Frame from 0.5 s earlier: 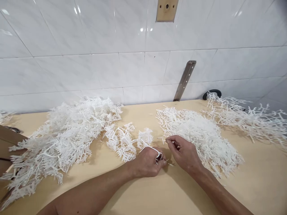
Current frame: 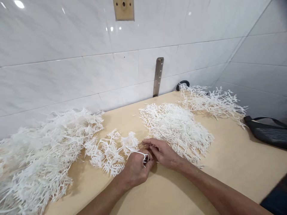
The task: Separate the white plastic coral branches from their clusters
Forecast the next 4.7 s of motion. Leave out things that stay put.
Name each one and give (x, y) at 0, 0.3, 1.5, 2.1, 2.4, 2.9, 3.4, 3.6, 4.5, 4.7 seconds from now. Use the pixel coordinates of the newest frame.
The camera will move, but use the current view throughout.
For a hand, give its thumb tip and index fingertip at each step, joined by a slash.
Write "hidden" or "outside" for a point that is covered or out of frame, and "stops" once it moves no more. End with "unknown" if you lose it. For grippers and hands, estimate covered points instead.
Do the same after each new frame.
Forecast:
white plastic coral branch with partly bare stems: (137, 152) (136, 151) (139, 140) (138, 142) (138, 142) (144, 142) (143, 148) (142, 149) (146, 145) (145, 140)
white plastic coral sprig with bushy tufts: (107, 153) (107, 153) (107, 153) (119, 134) (119, 138) (126, 147) (122, 152) (123, 156) (123, 161) (116, 158)
right hand: (151, 146)/(142, 143) (158, 137)/(151, 129) (140, 136)/(140, 141) (142, 139)/(140, 146) (143, 139)/(143, 145) (148, 130)/(149, 137) (141, 136)/(141, 139) (142, 136)/(142, 138) (147, 133)/(150, 138) (149, 129)/(152, 135)

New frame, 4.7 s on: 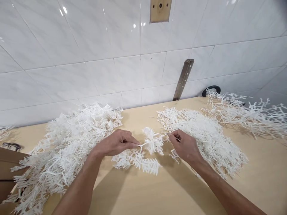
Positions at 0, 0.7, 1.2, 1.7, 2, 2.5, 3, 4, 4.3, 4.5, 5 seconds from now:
white plastic coral branch with partly bare stems: (164, 143) (161, 147) (171, 140) (161, 148) (163, 148) (166, 155) (168, 165) (166, 171) (165, 172) (165, 171) (161, 158)
white plastic coral sprig with bushy tufts: (140, 156) (140, 158) (137, 149) (142, 156) (145, 158) (146, 160) (147, 161) (143, 162) (146, 165) (147, 165) (138, 164)
left hand: (138, 147)/(141, 147) (147, 148)/(149, 150) (135, 142)/(136, 143) (145, 148)/(139, 151) (146, 145)/(148, 152) (149, 148)/(154, 153) (151, 149)/(151, 156) (153, 147)/(144, 153) (153, 153)/(148, 156) (156, 152)/(150, 157) (152, 151)/(144, 155)
right hand: (169, 134)/(171, 140) (161, 140)/(159, 144) (177, 127)/(176, 135) (168, 136)/(164, 142) (165, 137)/(165, 141) (161, 143)/(161, 142) (160, 146)/(160, 150) (160, 152)/(165, 154) (158, 150)/(163, 154) (159, 150)/(163, 155) (168, 145)/(168, 147)

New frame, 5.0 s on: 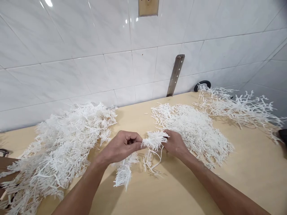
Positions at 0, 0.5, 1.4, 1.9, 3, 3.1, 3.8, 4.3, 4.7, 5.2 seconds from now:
white plastic coral branch with partly bare stems: (155, 153) (161, 162) (160, 165) (161, 169) (163, 157) (162, 155) (158, 155) (156, 155) (155, 153) (149, 150)
white plastic coral sprig with bushy tufts: (130, 160) (128, 149) (131, 149) (131, 150) (117, 143) (116, 143) (120, 142) (114, 142) stops
left hand: (143, 146)/(136, 151) (131, 134)/(132, 139) (144, 137)/(135, 143) (141, 133)/(133, 139) (128, 127)/(118, 134) (125, 128)/(117, 135) (117, 125)/(120, 130) (127, 128)/(130, 128) (154, 152)/(154, 149) (150, 141)/(150, 149)
right hand: (161, 140)/(161, 141) (154, 143)/(160, 152) (156, 144)/(164, 149) (153, 150)/(163, 156) (156, 138)/(161, 147) (157, 136)/(159, 145) (155, 140)/(155, 146) (154, 140)/(158, 148) (158, 135)/(154, 136) (157, 138)/(152, 134)

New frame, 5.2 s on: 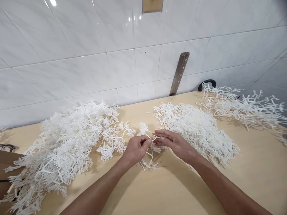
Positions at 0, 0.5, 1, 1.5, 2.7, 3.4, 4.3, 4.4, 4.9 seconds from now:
white plastic coral branch with partly bare stems: (151, 149) (150, 149) (150, 149) (150, 148) (152, 146) (150, 146) (147, 145) (148, 144) (152, 144)
left hand: (152, 140)/(152, 149) (156, 144)/(152, 144) (151, 146)/(151, 142) (146, 146)/(147, 142) (156, 141)/(154, 144) (160, 142)/(158, 146) (149, 129)/(149, 134) (151, 129)/(152, 134) (158, 133)/(154, 134)
right hand: (160, 137)/(154, 133) (160, 138)/(156, 136) (158, 141)/(155, 139) (160, 138)/(158, 137) (166, 131)/(168, 133) (162, 132)/(163, 134) (166, 143)/(165, 145) (166, 142)/(167, 146) (167, 136)/(167, 138)

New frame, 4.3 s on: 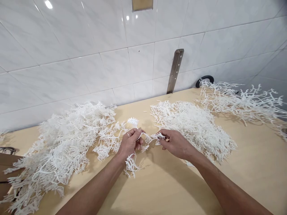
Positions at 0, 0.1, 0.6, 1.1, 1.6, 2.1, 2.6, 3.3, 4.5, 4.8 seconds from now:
white plastic coral branch with partly bare stems: (142, 143) (142, 143) (147, 143) (145, 145) (146, 147) (144, 147) (143, 149) (142, 153) stops
left hand: (143, 128)/(144, 133) (144, 127)/(146, 133) (152, 132)/(149, 133) (149, 129)/(150, 133) (150, 133)/(145, 142) (147, 130)/(145, 135) (147, 131)/(143, 139) (149, 134)/(142, 142) (145, 133)/(144, 136) (146, 132)/(144, 138)
right hand: (161, 141)/(159, 143) (161, 141)/(161, 144) (162, 134)/(162, 136) (161, 140)/(161, 146) (158, 134)/(157, 134) (158, 147)/(159, 152) (155, 149)/(159, 159) (146, 131)/(144, 125) (149, 123)/(149, 126) (146, 129)/(142, 126)

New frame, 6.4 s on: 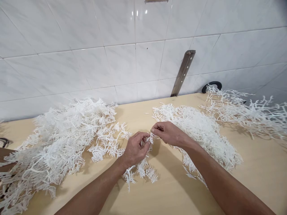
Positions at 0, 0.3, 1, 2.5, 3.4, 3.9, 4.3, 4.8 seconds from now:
left hand: (148, 143)/(151, 137) (145, 143)/(147, 141) (148, 136)/(148, 137) (148, 137)/(148, 139) (145, 138)/(143, 140) (145, 138)/(147, 139) (146, 140)/(146, 144) (148, 141)/(148, 144)
right hand: (152, 130)/(154, 135) (152, 132)/(153, 136) (152, 131)/(152, 134) (153, 130)/(152, 135) (162, 121)/(160, 123) (150, 135)/(146, 134) (153, 137)/(151, 139) (156, 139)/(154, 140)

